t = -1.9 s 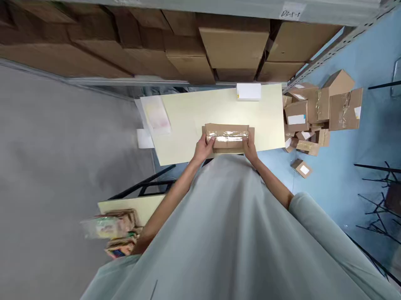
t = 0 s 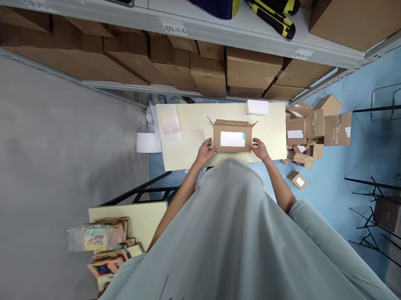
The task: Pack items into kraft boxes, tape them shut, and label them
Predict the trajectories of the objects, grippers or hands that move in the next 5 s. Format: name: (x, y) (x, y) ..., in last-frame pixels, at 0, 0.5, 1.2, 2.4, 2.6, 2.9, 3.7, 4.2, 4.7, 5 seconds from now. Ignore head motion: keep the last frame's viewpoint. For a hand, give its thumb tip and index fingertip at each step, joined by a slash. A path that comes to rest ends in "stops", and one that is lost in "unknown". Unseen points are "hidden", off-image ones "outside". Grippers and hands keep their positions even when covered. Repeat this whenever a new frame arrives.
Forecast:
kraft cardboard box: (232, 137) (230, 130) (232, 135) (231, 138) (230, 138) (223, 135) (218, 139) stops
left hand: (216, 146)/(213, 138) (213, 134)/(212, 133) (211, 139)/(211, 135) (220, 151)/(211, 133) (220, 150)/(210, 133) (212, 148)/(202, 130) (193, 149)/(185, 133) (170, 128)/(163, 121) (173, 132)/(170, 122) (148, 121)/(154, 122)
right hand: (249, 144)/(251, 139) (250, 133)/(249, 136) (261, 139)/(257, 135) (247, 126)/(245, 127) (247, 127)/(244, 129) (239, 123)/(238, 125) (226, 118)/(233, 116) (173, 128)/(175, 128) (164, 125)/(168, 125) (157, 126)/(162, 124)

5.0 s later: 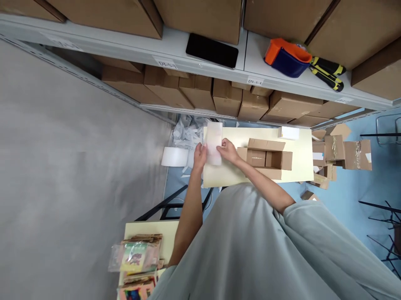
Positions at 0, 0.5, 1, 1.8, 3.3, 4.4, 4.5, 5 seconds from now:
pink item in white foam wrap: (214, 143) (273, 164) (291, 166) (278, 151) (282, 155) (282, 155) (282, 155) hidden
left hand: (206, 142)/(206, 142) (264, 166)/(257, 165) (283, 165)/(273, 165) (258, 162)/(250, 151) (252, 164)/(242, 150) (251, 156)/(243, 137) (251, 156)/(246, 138) (252, 160)/(251, 153)
right hand: (216, 146)/(221, 145) (278, 167)/(276, 163) (295, 167)/(287, 162) (277, 156)/(276, 150) (292, 158)/(288, 155) (278, 152)/(281, 138) (279, 150)/(280, 138) (280, 157)/(278, 153)

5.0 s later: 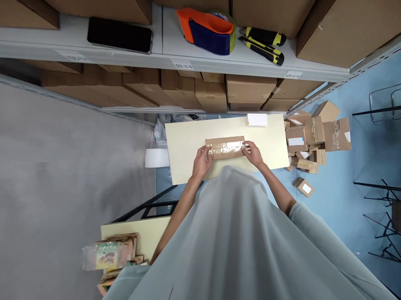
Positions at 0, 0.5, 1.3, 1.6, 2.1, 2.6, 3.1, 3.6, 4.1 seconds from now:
kraft cardboard box: (225, 148) (226, 147) (225, 147) (225, 147) (229, 152) (229, 159) stops
orange and blue tape dispenser: (206, 32) (206, 32) (203, 24) (204, 23) (226, 138) (234, 159) (235, 160) (234, 161) (231, 162)
left hand: (211, 154)/(211, 147) (212, 151)/(211, 148) (209, 150)/(210, 147) (209, 150)/(210, 147) (214, 154)/(215, 151) (217, 160)/(218, 156) (222, 156)/(224, 160) (222, 160)/(223, 159) (208, 159)/(210, 160)
right hand: (242, 148)/(241, 145) (242, 145)/(241, 143) (209, 43)/(213, 31) (211, 45)/(214, 34) (227, 148)/(233, 146) (235, 166)/(239, 164) (237, 167)/(242, 165) (237, 167)/(242, 166) (233, 169)/(239, 167)

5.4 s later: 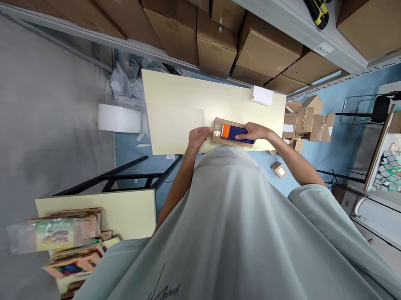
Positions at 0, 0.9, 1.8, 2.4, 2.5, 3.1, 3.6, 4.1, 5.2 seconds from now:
kraft cardboard box: (232, 133) (239, 136) (242, 135) (242, 135) (242, 134) (241, 135) (234, 133) stops
orange and blue tape dispenser: (237, 133) (239, 135) (271, 139) (270, 137) (269, 137) (274, 136) (266, 74) outside outside
left hand: (213, 130)/(209, 129) (229, 149)/(227, 117) (229, 147)/(226, 119) (231, 148)/(226, 118) (230, 147)/(226, 119) (226, 144)/(225, 119) (215, 141)/(220, 116) (216, 144)/(220, 117) (231, 149)/(231, 131)
right hand: (234, 142)/(246, 139) (237, 144)/(245, 140) (275, 147)/(282, 146) (270, 143)/(277, 142) (269, 144)/(275, 142) (274, 139)/(275, 137) (273, 81)/(278, 81) outside (236, 143)/(232, 131)

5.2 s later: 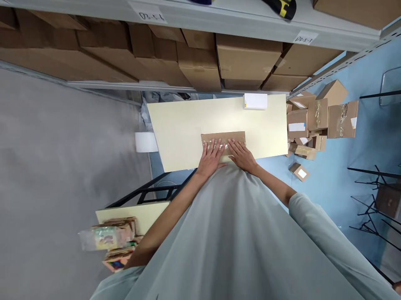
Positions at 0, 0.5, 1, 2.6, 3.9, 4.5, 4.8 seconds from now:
left hand: (227, 161)/(225, 143) (210, 150)/(198, 139) (223, 146)/(201, 134) (213, 135)/(200, 127) (210, 141)/(209, 138) (212, 154)/(209, 146) (207, 141)/(209, 141)
right hand: (229, 155)/(226, 143) (242, 149)/(246, 135) (232, 144)/(246, 131) (239, 132)/(252, 123) (245, 135)/(246, 135) (246, 150)/(246, 142) (243, 137)/(252, 147)

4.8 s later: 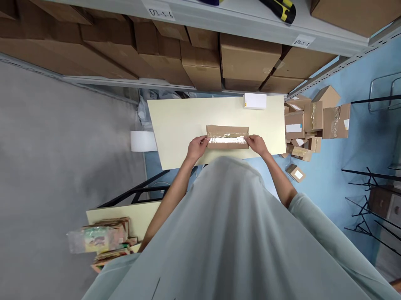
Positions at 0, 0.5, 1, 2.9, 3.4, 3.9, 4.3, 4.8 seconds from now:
white shipping label: hidden hidden hidden (264, 97) (272, 102) (266, 114) (259, 128) (214, 129)
left hand: (208, 138)/(209, 138) (208, 138)/(209, 135) (205, 143)/(207, 138) (263, 89)/(263, 94) (259, 107)/(263, 101) (264, 108)/(264, 104) (258, 121)/(257, 130) (215, 136)/(219, 139)
right hand: (244, 134)/(252, 144) (246, 135)/(245, 140) (252, 146)/(247, 140) (270, 87)/(268, 93) (278, 102)/(276, 107) unknown

